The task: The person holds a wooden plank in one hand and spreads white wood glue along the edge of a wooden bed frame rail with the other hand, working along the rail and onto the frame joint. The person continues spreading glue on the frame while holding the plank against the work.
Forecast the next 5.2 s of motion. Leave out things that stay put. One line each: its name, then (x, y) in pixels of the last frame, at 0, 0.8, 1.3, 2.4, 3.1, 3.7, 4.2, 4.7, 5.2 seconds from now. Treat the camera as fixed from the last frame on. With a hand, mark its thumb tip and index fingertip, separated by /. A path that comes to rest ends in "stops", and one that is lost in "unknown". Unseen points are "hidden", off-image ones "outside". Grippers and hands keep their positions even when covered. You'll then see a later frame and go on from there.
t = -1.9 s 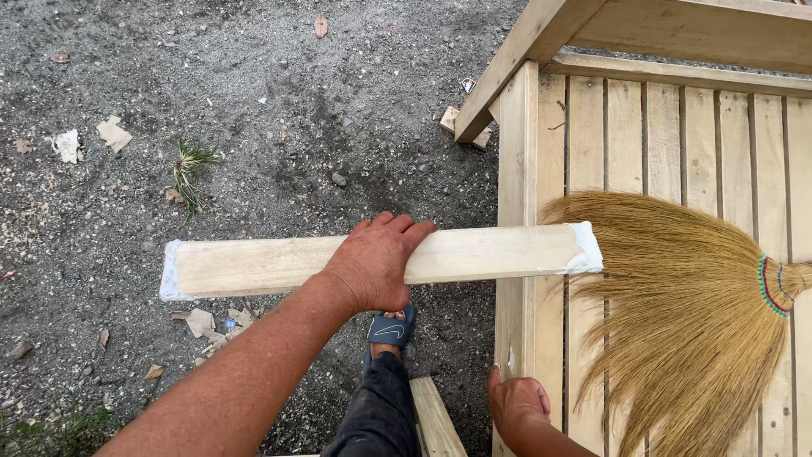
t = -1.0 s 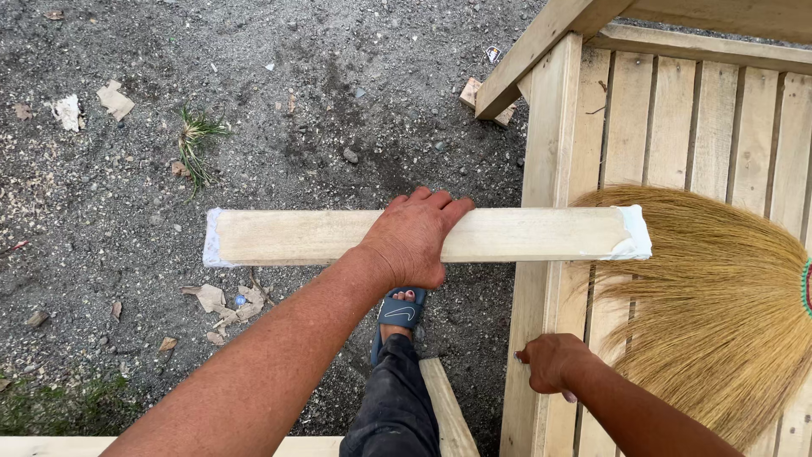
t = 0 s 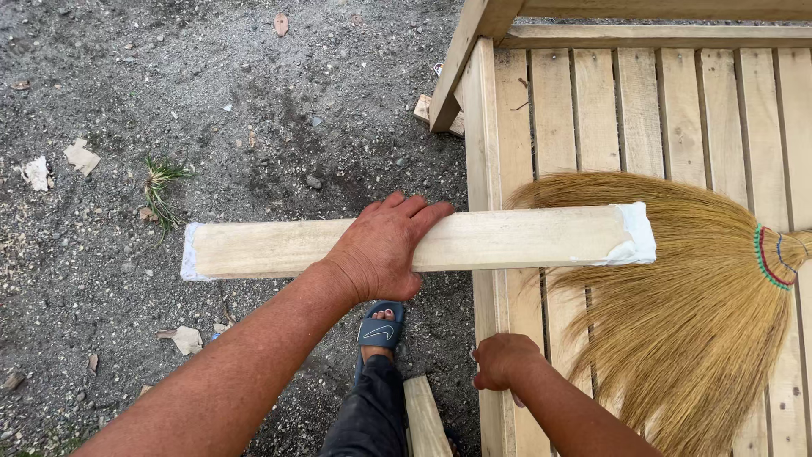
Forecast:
pale wooden plank with white glue on both ends: (419, 242) (464, 228) (332, 157) outside outside hidden outside outside outside
left hand: (406, 279)/(447, 208) (455, 268)/(504, 191) (342, 199)/(407, 114) (218, 46)/outside outside unknown
right hand: (476, 385)/(479, 359) (507, 416)/(495, 385) (600, 277)/(590, 252) (633, 184)/(627, 138) (692, 58)/(675, 24) outside outside (653, 5)/(663, 20) (498, 287)/(515, 292)

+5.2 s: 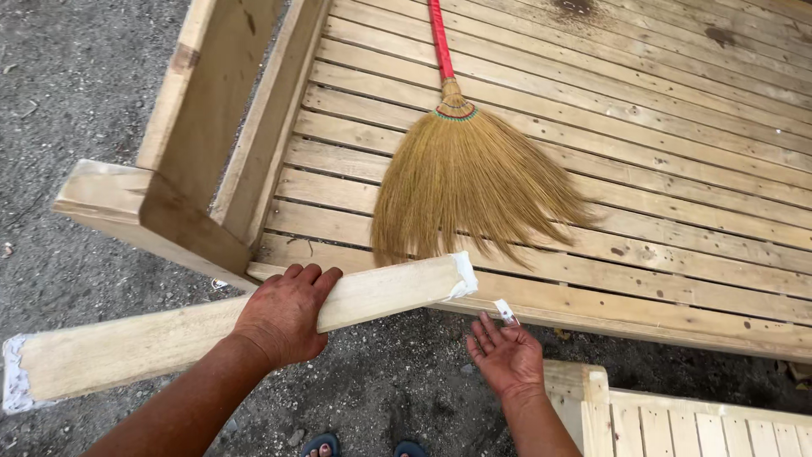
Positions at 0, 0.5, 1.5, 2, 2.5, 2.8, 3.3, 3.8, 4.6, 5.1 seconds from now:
pale wooden plank with white glue on both ends: (264, 321) (366, 324) (376, 346) (391, 349) (402, 353) (393, 341) (383, 327) (388, 331) (338, 342) (341, 353)
left hand: (314, 338)/(332, 277) (408, 335)/(414, 278) (413, 357)/(415, 301) (429, 364)/(429, 305) (438, 367)/(439, 309) (427, 365)/(434, 306) (417, 344)/(426, 290) (418, 348)/(428, 301) (367, 357)/(385, 322) (368, 369)/(384, 337)
right hand: (504, 329)/(501, 313) (510, 334)/(507, 328) (476, 338)/(501, 324) (483, 344)/(508, 327) (491, 345)/(516, 329) (488, 351)/(504, 334) (488, 332)/(508, 317) (468, 332)/(506, 319) (495, 359)/(498, 336) (490, 360)/(485, 339)

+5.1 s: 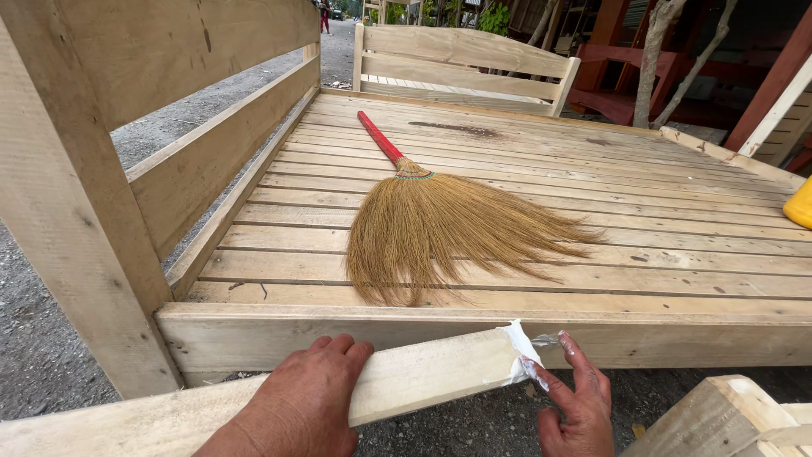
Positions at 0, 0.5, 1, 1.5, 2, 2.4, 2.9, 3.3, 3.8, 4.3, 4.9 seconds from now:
pale wooden plank with white glue on both ends: (282, 404) (276, 400) (268, 385) (268, 391) (277, 395) (273, 398) (244, 408) (242, 407) (241, 414) (228, 417) (211, 416)
left hand: (338, 429)/(362, 364) (324, 421)/(343, 337) (321, 408)/(332, 323) (322, 414)/(334, 325) (324, 423)/(342, 339) (329, 425)/(343, 332) (300, 434)/(323, 339) (299, 430)/(323, 338) (299, 437)/(322, 347) (283, 445)/(306, 343) (267, 445)/(296, 339)
right hand: (556, 413)/(531, 367) (534, 393)/(553, 349) (507, 388)/(544, 351) (493, 392)/(522, 353) (502, 379)/(548, 348) (508, 393)/(562, 351) (476, 393)/(518, 342) (512, 390)/(568, 345) (486, 398)/(518, 340) (491, 378)/(555, 347) (514, 366)/(525, 339)

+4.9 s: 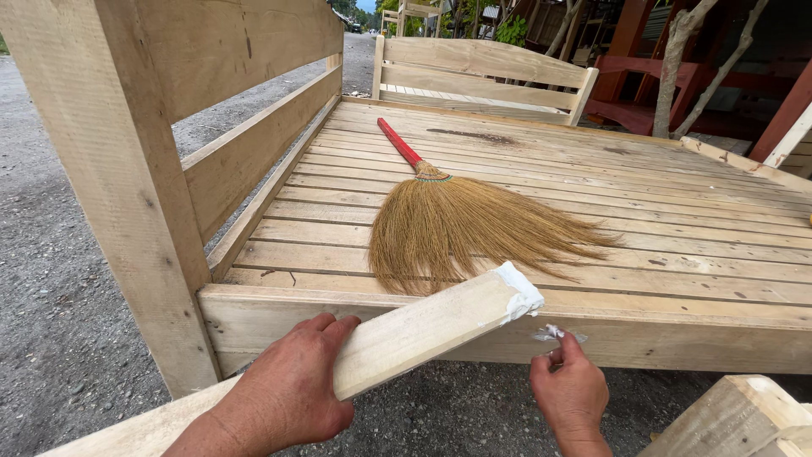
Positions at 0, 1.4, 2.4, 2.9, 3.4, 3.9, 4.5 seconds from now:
left hand: (335, 407)/(352, 319) (337, 413)/(354, 329) (336, 409)/(352, 323) (335, 414)/(351, 328) (331, 418)/(352, 335) (325, 416)/(350, 335) (336, 408)/(352, 323)
right hand: (542, 357)/(551, 333) (514, 377)/(572, 339) (504, 356)/(517, 316) (516, 366)/(558, 315) (534, 369)/(538, 336) (525, 377)/(522, 333) (547, 375)/(559, 340)

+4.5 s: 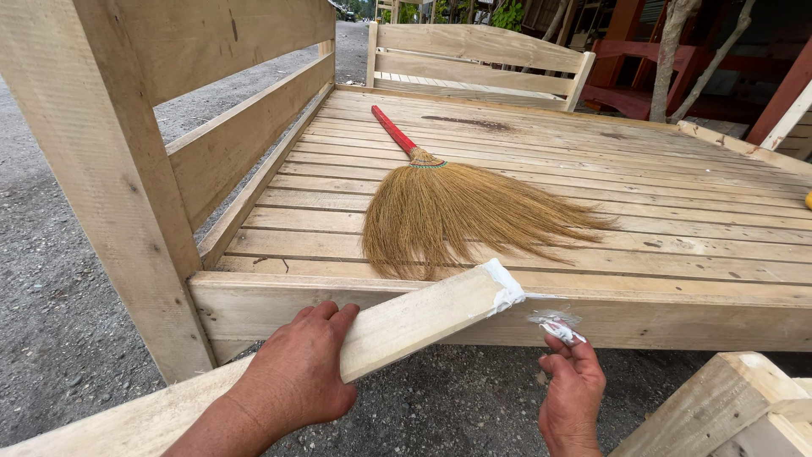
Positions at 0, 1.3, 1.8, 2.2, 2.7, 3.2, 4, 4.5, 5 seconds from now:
pale wooden plank with white glue on both ends: (288, 367) (286, 370) (287, 375) (282, 380) (282, 378) (283, 379) (282, 385) (290, 386) (290, 381)
left hand: (336, 392)/(350, 309) (329, 397)/(343, 312) (331, 403)/(343, 316) (327, 405)/(338, 318) (327, 405)/(339, 315) (330, 406)/(341, 316) (330, 411)/(342, 319) (338, 411)/(348, 322) (337, 409)/(349, 323)
right hand: (545, 356)/(557, 322) (518, 369)/(562, 323) (508, 370)/(561, 322) (499, 373)/(540, 320) (519, 368)/(573, 322) (502, 366)/(543, 313) (517, 375)/(553, 324) (513, 373)/(536, 318) (531, 356)/(543, 316)

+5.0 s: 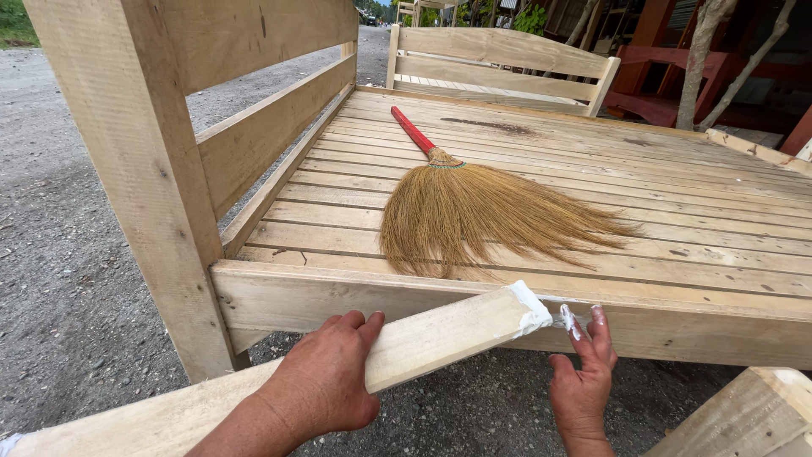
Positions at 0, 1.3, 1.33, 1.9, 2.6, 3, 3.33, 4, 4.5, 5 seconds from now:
pale wooden plank with white glue on both ends: (313, 372) (318, 376) (318, 376) (310, 377) (295, 381) (295, 386) stops
left hand: (360, 402)/(372, 317) (364, 407)/(375, 320) (364, 408)/(375, 320) (356, 409)/(367, 320) (342, 412)/(351, 322) stops
right hand: (552, 361)/(566, 321) (564, 372)/(591, 339) (563, 372)/(590, 338) (534, 373)/(587, 328) (522, 375)/(557, 324) (528, 377)/(567, 326) (530, 377)/(587, 332) (523, 373)/(572, 324) (519, 374)/(558, 324) (529, 373)/(580, 325)

